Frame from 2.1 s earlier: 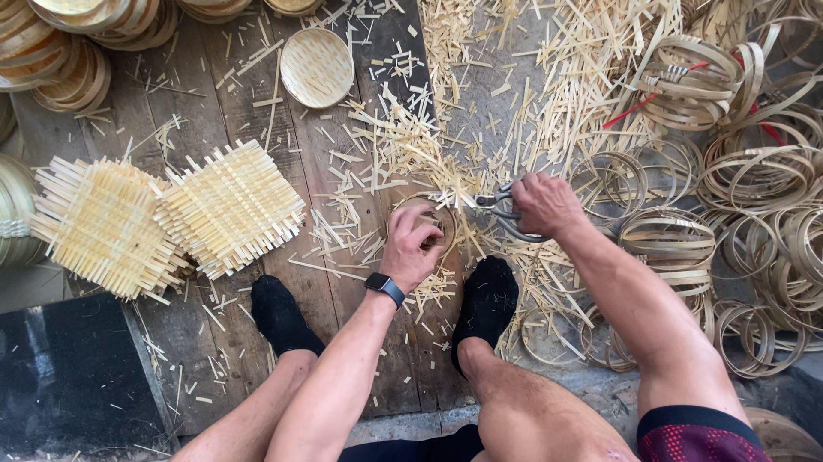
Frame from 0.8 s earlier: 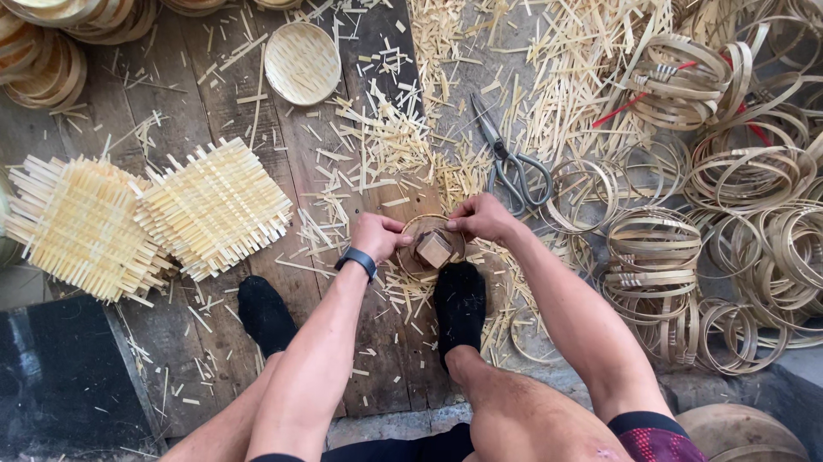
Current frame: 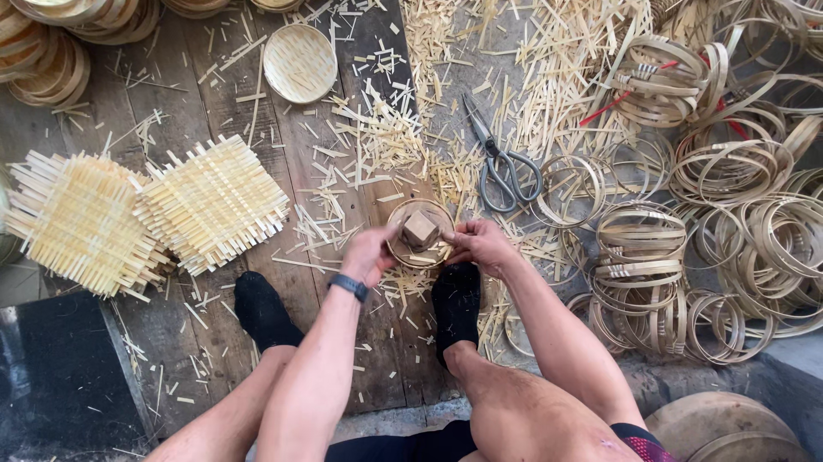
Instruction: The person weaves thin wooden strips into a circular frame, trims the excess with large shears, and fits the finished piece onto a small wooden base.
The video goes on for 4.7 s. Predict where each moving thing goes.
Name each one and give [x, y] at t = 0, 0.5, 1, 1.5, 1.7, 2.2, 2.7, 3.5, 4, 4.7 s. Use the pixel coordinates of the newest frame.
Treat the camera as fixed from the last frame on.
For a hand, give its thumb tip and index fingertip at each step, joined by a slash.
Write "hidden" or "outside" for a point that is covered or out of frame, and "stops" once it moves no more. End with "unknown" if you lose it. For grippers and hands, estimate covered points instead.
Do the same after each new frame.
round woven bamboo tray: [419, 236] [413, 232] [408, 227] [362, 226] [265, 34] stops
round wooden base with block handle: [419, 231] [414, 228] [420, 231] [461, 212] [454, 214] [384, 232] [380, 233] hidden hidden hidden
square woven bamboo mat: [212, 204] [212, 204] [212, 204] [212, 204] [212, 204] [212, 204] [203, 208] [378, 231] [381, 228] [385, 224]
left hand: [390, 228]/[392, 228] [396, 234]/[400, 237] [382, 209]/[398, 214] [337, 216]/[335, 214] [309, 166]/[305, 152] [351, 229]/[339, 220] [246, 253]/[218, 223] [387, 279]/[390, 268] [358, 234]/[352, 226] [325, 224]/[314, 216]
right hand: [445, 233]/[449, 237] [440, 226]/[450, 229] [415, 234]/[430, 229] [478, 210]/[468, 225] [468, 213]/[459, 228] [402, 229]/[406, 236] [403, 231]/[402, 238] [417, 220]/[414, 218] [414, 226]/[420, 220] [650, 200]/[652, 201]

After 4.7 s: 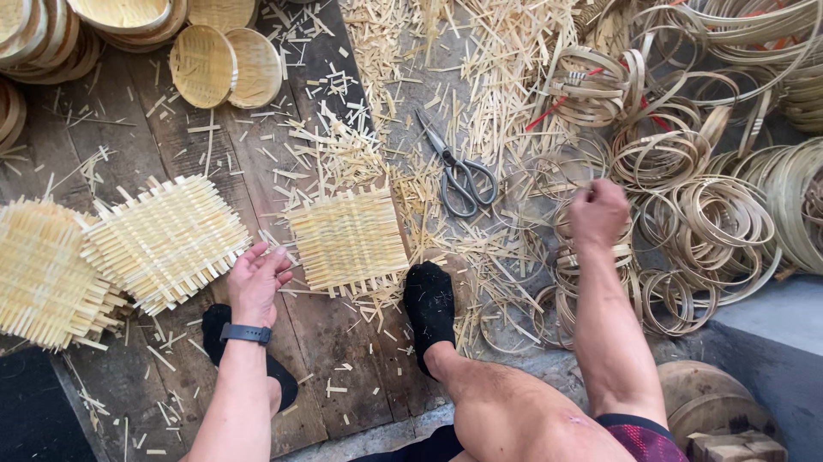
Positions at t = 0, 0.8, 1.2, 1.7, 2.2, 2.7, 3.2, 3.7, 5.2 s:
thin bamboo ring: [566, 173] [566, 173] [544, 171] [553, 221] [737, 371] outside outside outside [329, 256]
left hand: [280, 252]/[267, 246] [244, 241]/[207, 235] [252, 244]/[220, 235] [504, 223]/[495, 187] [498, 184]/[479, 184] [406, 175]/[422, 255] [327, 220]/[351, 275] [317, 227]/[332, 250] [323, 227]/[318, 226]
right hand: [582, 190]/[583, 191] [539, 175]/[555, 157] [529, 195]/[526, 186] [532, 213]/[522, 204] [657, 210]/[668, 183] [449, 255]/[441, 248] [357, 277]/[366, 262] [381, 210]/[389, 246] [388, 218]/[391, 211]

